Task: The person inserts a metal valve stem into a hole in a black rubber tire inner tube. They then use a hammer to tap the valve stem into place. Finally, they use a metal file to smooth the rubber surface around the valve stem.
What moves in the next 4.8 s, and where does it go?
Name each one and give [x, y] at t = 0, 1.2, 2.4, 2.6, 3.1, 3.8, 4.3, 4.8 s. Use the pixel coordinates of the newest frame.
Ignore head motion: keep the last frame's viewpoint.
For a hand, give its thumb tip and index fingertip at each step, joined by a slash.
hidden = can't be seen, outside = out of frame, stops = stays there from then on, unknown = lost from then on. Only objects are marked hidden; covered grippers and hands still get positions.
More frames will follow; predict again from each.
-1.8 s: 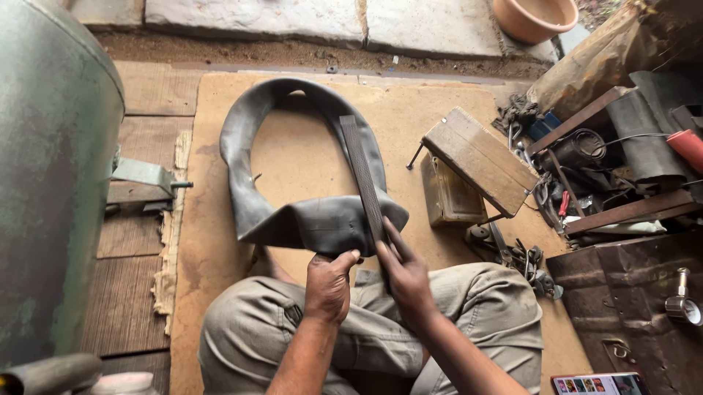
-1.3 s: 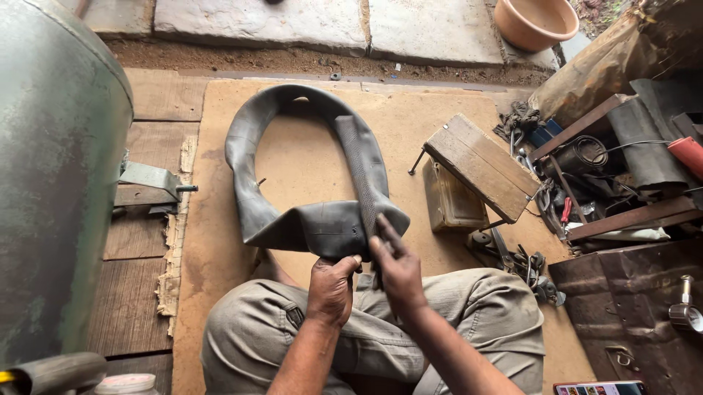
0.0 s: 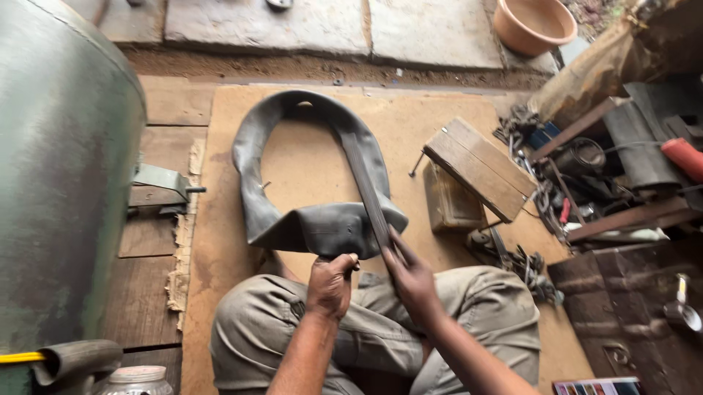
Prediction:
flat metal file: [372, 205] [374, 210] [376, 247] [360, 236] [378, 264] [365, 249] [377, 264] [370, 221]
left hand: [355, 254]/[351, 243] [352, 257]/[350, 247] [345, 248]/[340, 229] [349, 247]/[348, 232] [349, 249]/[345, 235] [345, 245]/[346, 235] [349, 247]/[343, 232] [349, 248]/[342, 230]
right hand: [388, 259]/[389, 239] [389, 258]/[390, 237] [405, 297]/[401, 268] [382, 288]/[383, 258] [406, 317]/[405, 285] [390, 305]/[390, 273] [402, 294]/[400, 264] [396, 268]/[396, 241]

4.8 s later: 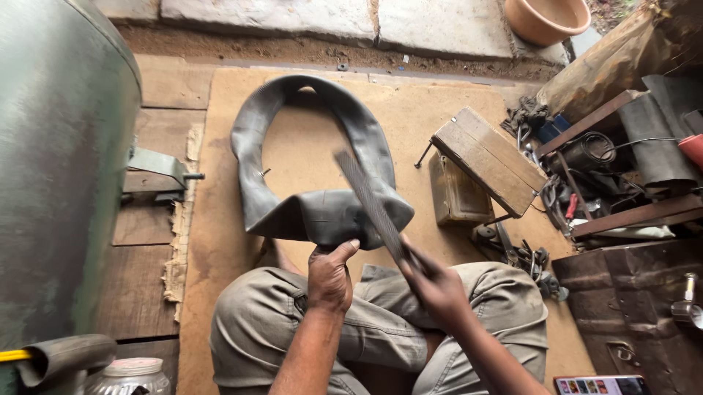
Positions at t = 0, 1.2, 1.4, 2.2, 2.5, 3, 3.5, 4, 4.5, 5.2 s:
flat metal file: [378, 215] [378, 201] [382, 261] [356, 189] [387, 240] [372, 179] [353, 182] [370, 221] [380, 264] [373, 216]
left hand: [355, 243]/[348, 224] [361, 240]/[356, 221] [360, 239]/[358, 222] [365, 246]/[364, 231] [362, 247]/[356, 230] [363, 246]/[359, 233] [363, 242]/[362, 232] [364, 242]/[364, 231] [362, 250]/[362, 236] [364, 245]/[361, 236]
right hand: [404, 264]/[404, 237] [398, 257]/[399, 228] [407, 310]/[408, 280] [377, 242]/[379, 217] [413, 292]/[415, 265] [395, 243]/[395, 216] [373, 235]/[374, 208] [385, 274]/[388, 245] [398, 300]/[400, 270] [384, 266]/[385, 239]

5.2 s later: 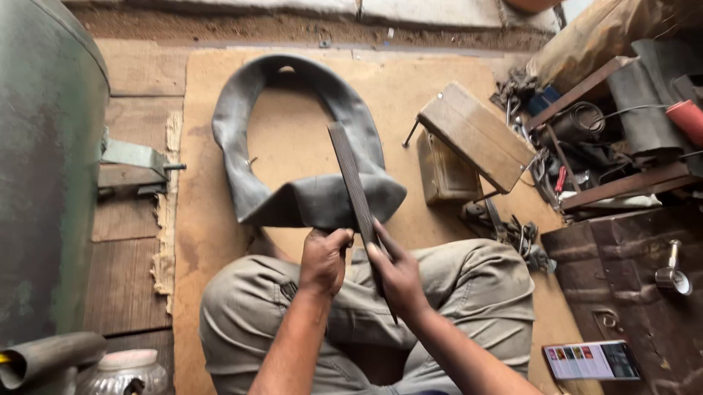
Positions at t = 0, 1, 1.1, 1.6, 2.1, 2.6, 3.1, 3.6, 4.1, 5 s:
black rubber inner tube: [302, 145] [302, 148] [302, 151] [301, 151] [308, 162] [303, 156] [307, 157] [315, 153] [307, 154] [309, 149]
flat metal file: [358, 200] [367, 243] [361, 231] [375, 241] [378, 225] [359, 170] [354, 170] [418, 195] [427, 188] [410, 195]
left hand: [351, 229]/[347, 220] [345, 234]/[340, 229] [342, 237]/[340, 230] [344, 241]/[340, 237] [347, 246]/[340, 249] [346, 241]/[343, 235] [350, 242]/[349, 239] [345, 239]/[342, 230] [305, 223]/[325, 219] [300, 214]/[320, 200]
right hand: [371, 248]/[372, 221] [391, 289]/[391, 263] [380, 275]/[379, 250] [403, 290]/[397, 263] [406, 273]/[403, 250] [375, 221]/[375, 197] [370, 214]/[370, 192] [408, 213]/[405, 208] [412, 210]/[412, 207] [402, 216]/[400, 211]

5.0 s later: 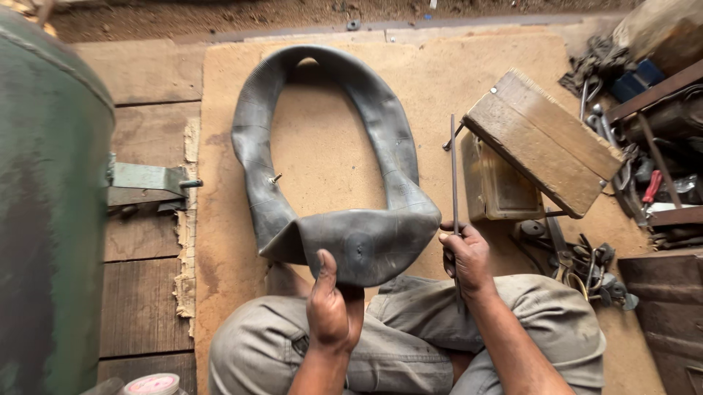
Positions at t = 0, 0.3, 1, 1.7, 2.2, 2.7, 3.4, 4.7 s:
black rubber inner tube: [330, 170] [330, 187] [326, 193] [323, 182] [319, 187] [322, 187] [326, 186] [337, 166]
flat metal file: [456, 208] [455, 206] [408, 256] [374, 210] [382, 273] [414, 302] [408, 277] [553, 168]
left hand: [319, 254]/[344, 229] [323, 263]/[353, 244] [332, 263]/[354, 246] [380, 280]/[385, 269] [372, 280]/[367, 261] [373, 282]/[369, 261] [374, 282]/[370, 263] [379, 285]/[383, 252]
right hand: [444, 234]/[443, 226] [444, 250]/[447, 233] [435, 319]/[434, 280] [404, 275]/[407, 237] [417, 343]/[416, 299] [454, 367]/[449, 322] [443, 345]/[435, 305] [526, 187]/[537, 188]

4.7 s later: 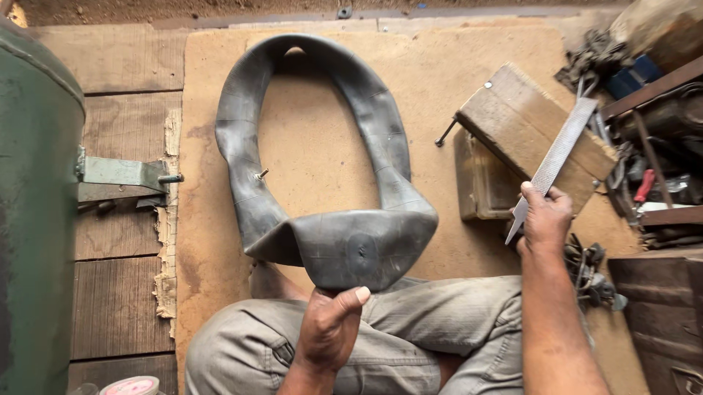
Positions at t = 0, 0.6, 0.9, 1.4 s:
black rubber inner tube: [320, 166] [330, 151] [331, 156] [339, 158]
left hand: [361, 292]/[367, 256] [374, 291]/[377, 257] [371, 290]/[375, 258] [377, 281]/[375, 253]
right hand: [525, 183]/[537, 184] [486, 186]/[484, 179] [433, 214]/[429, 204] [424, 222]/[423, 223]

